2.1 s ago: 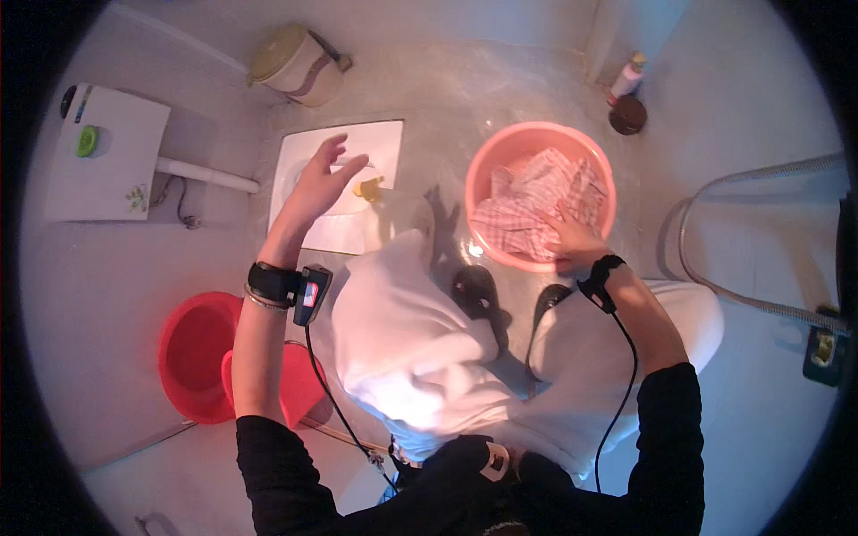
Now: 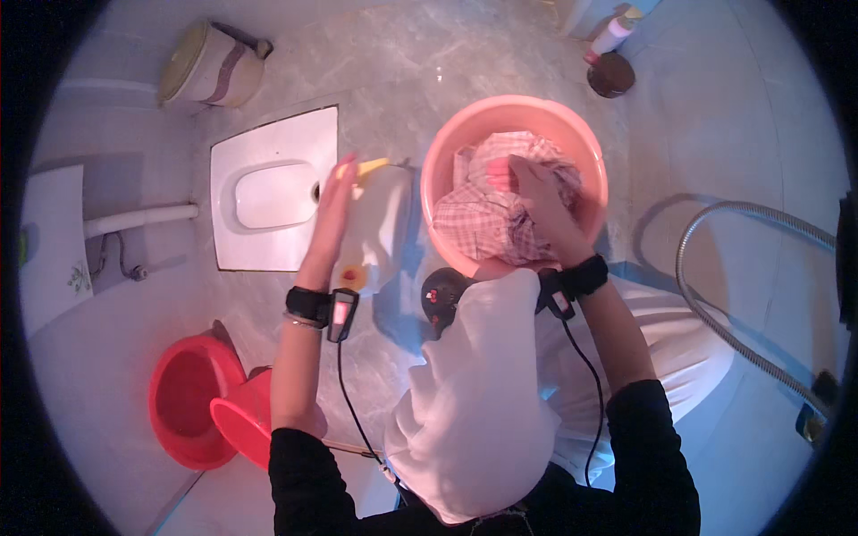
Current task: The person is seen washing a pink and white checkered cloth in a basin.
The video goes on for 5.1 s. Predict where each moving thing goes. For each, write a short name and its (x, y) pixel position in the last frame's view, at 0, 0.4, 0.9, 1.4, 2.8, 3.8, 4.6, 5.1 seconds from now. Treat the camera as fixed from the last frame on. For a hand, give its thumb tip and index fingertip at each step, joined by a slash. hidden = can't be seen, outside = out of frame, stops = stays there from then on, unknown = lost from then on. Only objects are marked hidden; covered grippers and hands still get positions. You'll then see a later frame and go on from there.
pink and white checkered cloth: (503, 201) (550, 201) stops
white detergent bottle with yellow pump: (371, 225) (364, 229) (368, 237) (376, 227) (337, 262) (538, 348) (517, 312) (566, 291)
yellow scrub brush: hidden (610, 288) (610, 288) (587, 291) hidden hidden hidden hidden
left hand: (355, 168)/(364, 158) (321, 166)/(334, 158) (335, 173)/(351, 173) (344, 164)/(368, 172) (355, 192)/(342, 164) (562, 299)/(567, 273) (515, 293)/(512, 262) (549, 316)/(541, 281)
right hand: (512, 167)/(500, 168) (560, 80)/(556, 83) (580, 281)/(578, 282) (575, 309)/(592, 300) (766, 270)/(735, 237) (561, 308)/(606, 197) (518, 333)/(521, 253) (539, 286)/(537, 234)

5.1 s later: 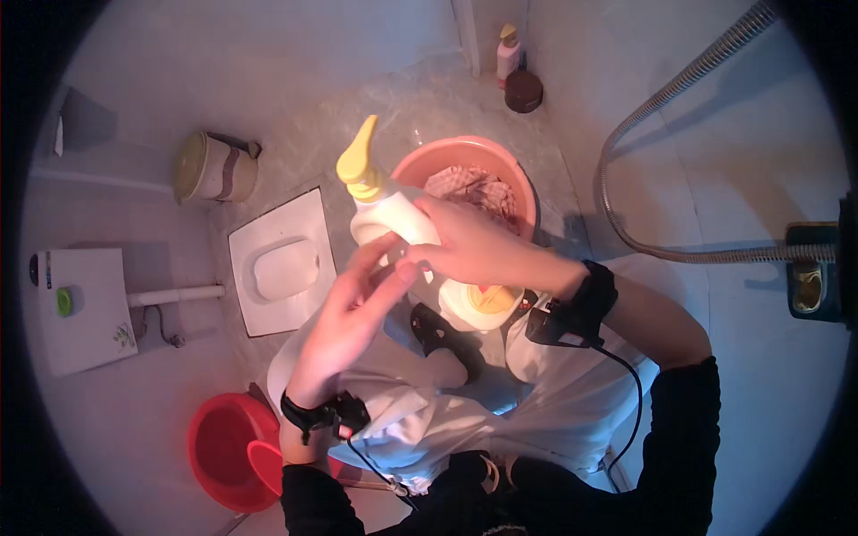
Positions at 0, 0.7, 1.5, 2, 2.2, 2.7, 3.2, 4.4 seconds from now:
pink and white checkered cloth: (472, 192) (472, 192) (472, 192) (472, 192) (472, 192) (472, 192) (472, 192) (425, 233)
white detergent bottle with yellow pump: (432, 252) (403, 288) (414, 281) (414, 286) (417, 289) (391, 275) (333, 253) (363, 278)
left hand: (405, 268)/(413, 251) (351, 180)/(381, 202) (351, 178)/(377, 202) (355, 181)/(376, 201) (355, 181)/(376, 205) (327, 157)/(362, 171) (221, 215)/(245, 198) (229, 202)/(253, 190)
right hand: (418, 258)/(414, 223) (381, 266)/(384, 275) (387, 262)/(393, 271) (384, 256)/(394, 273) (385, 261)/(398, 277) (367, 250)/(381, 260) (315, 228)/(312, 232) (432, 234)/(425, 199)

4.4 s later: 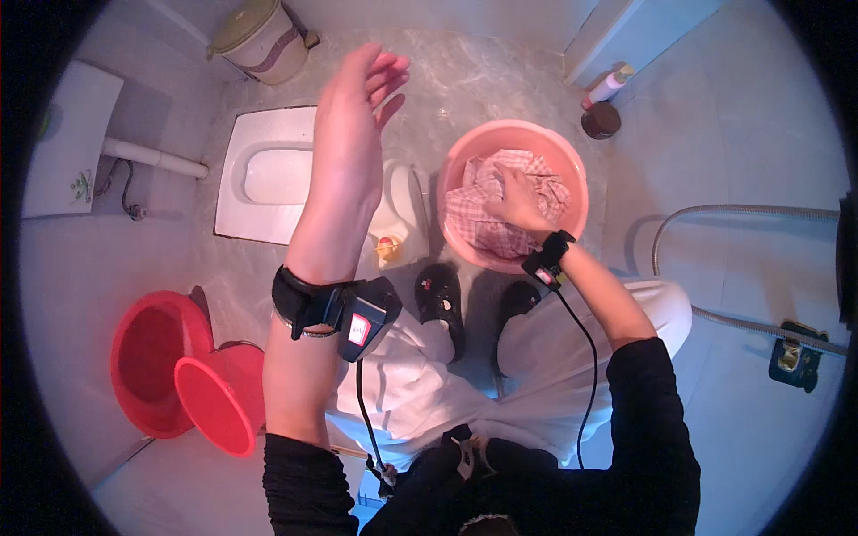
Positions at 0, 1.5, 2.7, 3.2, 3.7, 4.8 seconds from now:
pink and white checkered cloth: (505, 204) (566, 168) (618, 173) (634, 172) (614, 186) (607, 201)
left hand: (368, 49)/(393, 57) (517, 111)/(523, 115) (513, 146)/(465, 98) (529, 142)/(530, 128) (504, 65)/(528, 59) (486, 121)/(465, 106)
right hand: (485, 205)/(494, 168) (591, 137)/(591, 117) (625, 129)/(620, 125) (651, 109)/(643, 106) (622, 151)/(626, 144) (666, 160)/(649, 144)

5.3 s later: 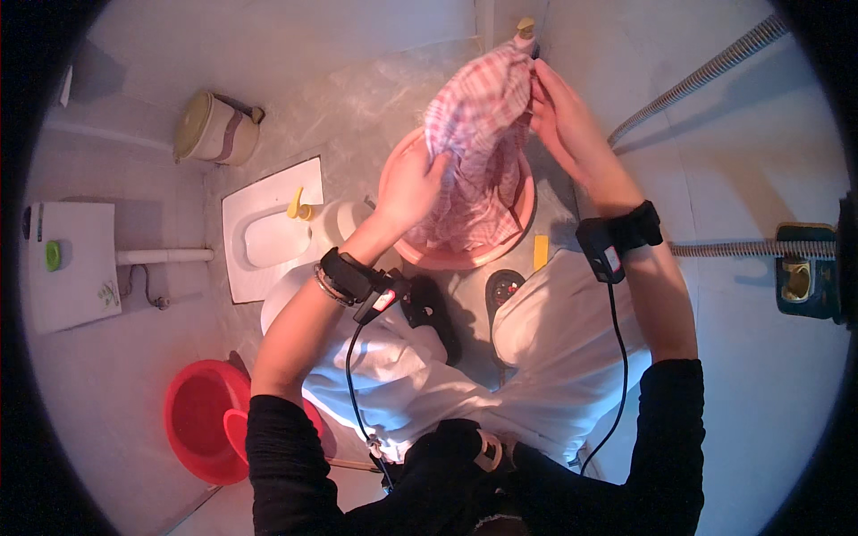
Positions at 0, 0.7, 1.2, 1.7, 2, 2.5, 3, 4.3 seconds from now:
pink and white checkered cloth: (476, 147) (419, 144) (445, 135) (426, 147) (435, 157) (432, 146) (459, 151) (420, 162)
left hand: (451, 155)/(440, 150) (370, 98)/(384, 97) (351, 111)/(363, 109) (361, 97)/(373, 89) (395, 112)/(405, 106) (336, 106)/(340, 99) (414, 153)/(379, 142) (357, 104)/(379, 95)
right hand: (540, 70)/(518, 70) (453, 166)/(447, 130) (546, 71)/(527, 72) (475, 131)/(505, 110) (442, 162)/(449, 178) (518, 94)/(512, 95) (523, 70)/(501, 72) (465, 139)/(453, 178)

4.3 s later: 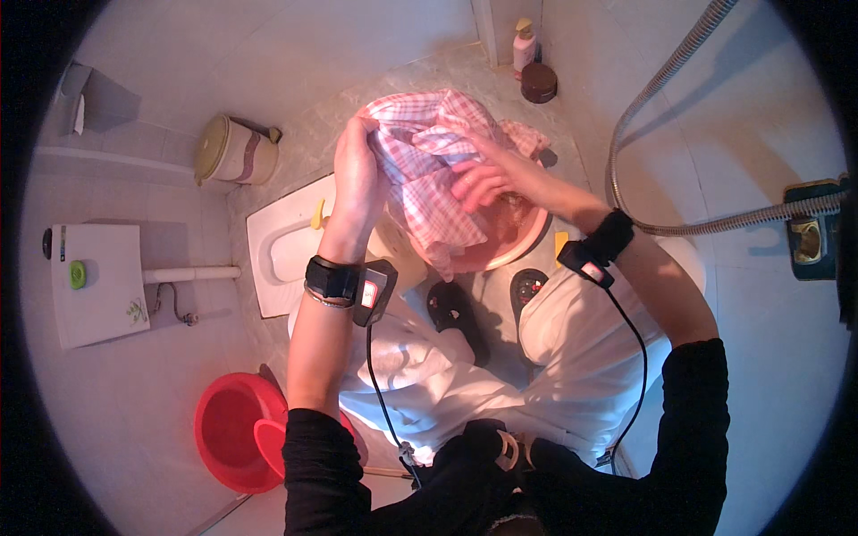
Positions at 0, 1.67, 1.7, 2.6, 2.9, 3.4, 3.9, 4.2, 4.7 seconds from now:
pink and white checkered cloth: (436, 167) (433, 174) (433, 171) (451, 163) (497, 161) (482, 186) (470, 192) (481, 185) (439, 191)
left hand: (370, 117)/(390, 107) (309, 151)/(308, 152) (310, 151)/(309, 152) (306, 146)/(315, 146) (452, 193)/(448, 189) (460, 221)/(439, 191) (480, 184)/(455, 141) (439, 142)/(438, 144) (379, 101)/(385, 104)
right hand: (476, 142)/(469, 181) (536, 137)/(540, 133) (538, 131)/(542, 128) (571, 91)/(565, 81) (569, 84)/(553, 83) (541, 100)/(538, 88) (499, 130)/(493, 108) (519, 112)/(505, 101) (490, 142)/(521, 97)

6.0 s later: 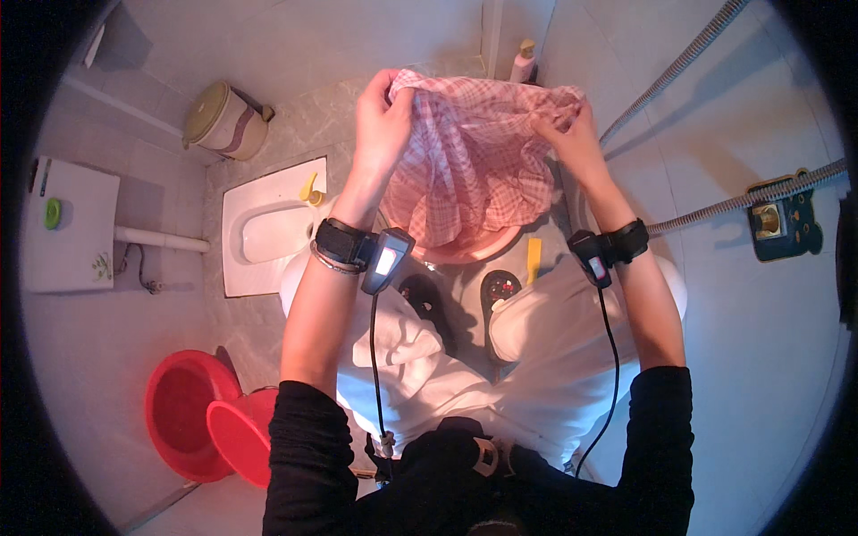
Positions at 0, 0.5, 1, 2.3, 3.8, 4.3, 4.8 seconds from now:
pink and white checkered cloth: (469, 154) (477, 176) (523, 158) (484, 193) (472, 178) (466, 188) (447, 184)
left hand: (407, 86)/(415, 85) (497, 142)/(494, 96) (468, 186)/(459, 149) (438, 167)/(455, 147) (421, 157)/(413, 146) (444, 174)/(433, 189) (401, 158)/(393, 143)
right hand: (535, 118)/(559, 96) (520, 145)/(514, 113) (579, 102)/(551, 95) (503, 129)/(488, 131) (530, 109)/(523, 106) (521, 118)/(511, 109) (508, 126)/(505, 120)

